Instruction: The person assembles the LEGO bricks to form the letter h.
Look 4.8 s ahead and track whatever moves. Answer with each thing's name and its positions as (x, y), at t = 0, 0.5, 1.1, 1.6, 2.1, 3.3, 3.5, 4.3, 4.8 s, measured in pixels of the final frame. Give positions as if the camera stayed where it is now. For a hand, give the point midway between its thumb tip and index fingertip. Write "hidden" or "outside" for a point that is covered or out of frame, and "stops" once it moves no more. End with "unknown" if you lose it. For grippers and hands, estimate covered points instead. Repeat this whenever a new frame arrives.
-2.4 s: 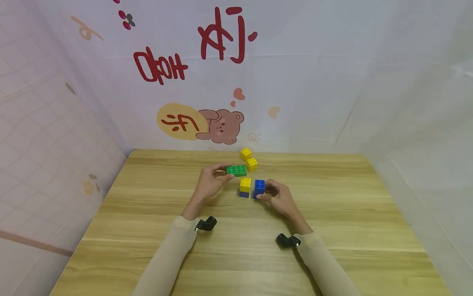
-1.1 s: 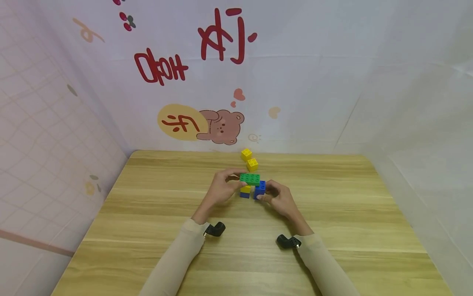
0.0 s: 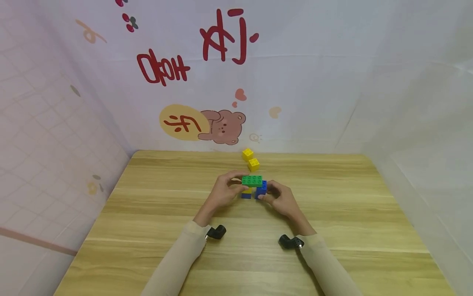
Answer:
blue LEGO stack: (262, 190) (261, 191) (260, 192) (260, 192) (260, 192) (260, 193) (259, 194) (254, 196) (254, 195)
left hand: (248, 182) (249, 182) (248, 183) (248, 183) (248, 183) (247, 185) (246, 186) (241, 189) (241, 188)
right hand: (260, 194) (260, 185) (257, 182) (257, 184) (258, 184) (256, 185) (255, 186) (256, 179) (256, 169)

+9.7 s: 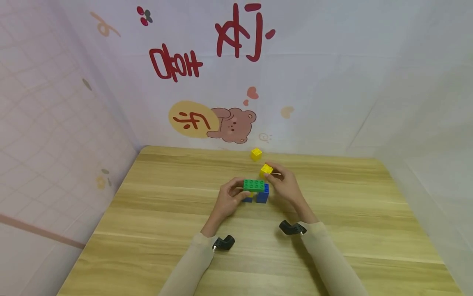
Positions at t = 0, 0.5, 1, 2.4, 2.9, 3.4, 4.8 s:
yellow square LEGO brick: (266, 171) (267, 170) (265, 169) (252, 177) (250, 178) stops
right hand: (266, 169) (267, 168) (265, 169) (251, 175) (250, 177) stops

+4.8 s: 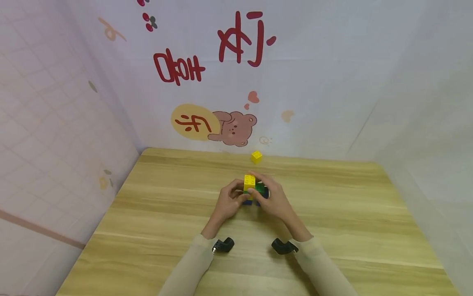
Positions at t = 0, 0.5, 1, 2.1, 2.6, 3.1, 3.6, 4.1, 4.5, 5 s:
flat green LEGO plate: (257, 188) (253, 192) (251, 188) (247, 187) stops
blue LEGO stack: (264, 196) (261, 199) (258, 196) (254, 196) stops
yellow square LEGO brick: (250, 183) (248, 183) (245, 182) (240, 181) stops
left hand: (250, 192) (249, 192) (245, 190) (240, 190) stops
right hand: (249, 182) (256, 176) (261, 169) (260, 161) (260, 157) (258, 154) (255, 155) (256, 156) (258, 158) (262, 160)

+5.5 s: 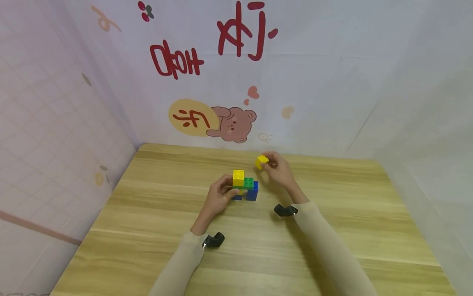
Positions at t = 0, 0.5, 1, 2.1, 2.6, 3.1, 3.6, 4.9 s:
flat green LEGO plate: (246, 183) (246, 184) (247, 184) (255, 183) (258, 182) (257, 184) stops
yellow and blue LEGO stack: (239, 197) (238, 196) (239, 197) (247, 194) stops
blue LEGO stack: (253, 192) (252, 193) (253, 193) (261, 191) stops
yellow square LEGO brick: (239, 178) (238, 178) (239, 178) (249, 176) stops
yellow square LEGO brick: (262, 161) (261, 165) (261, 165) (261, 162) (259, 161) (256, 165) stops
left hand: (239, 186) (239, 186) (239, 186) (248, 184) (251, 183) stops
right hand: (262, 159) (263, 162) (262, 163) (261, 158) (259, 159) (253, 163) (252, 165) (254, 167)

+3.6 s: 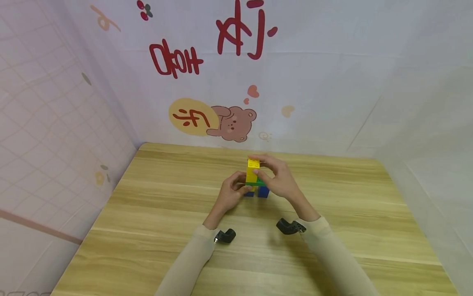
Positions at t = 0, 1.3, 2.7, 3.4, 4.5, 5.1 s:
right hand: (251, 165) (253, 167) (266, 185) stops

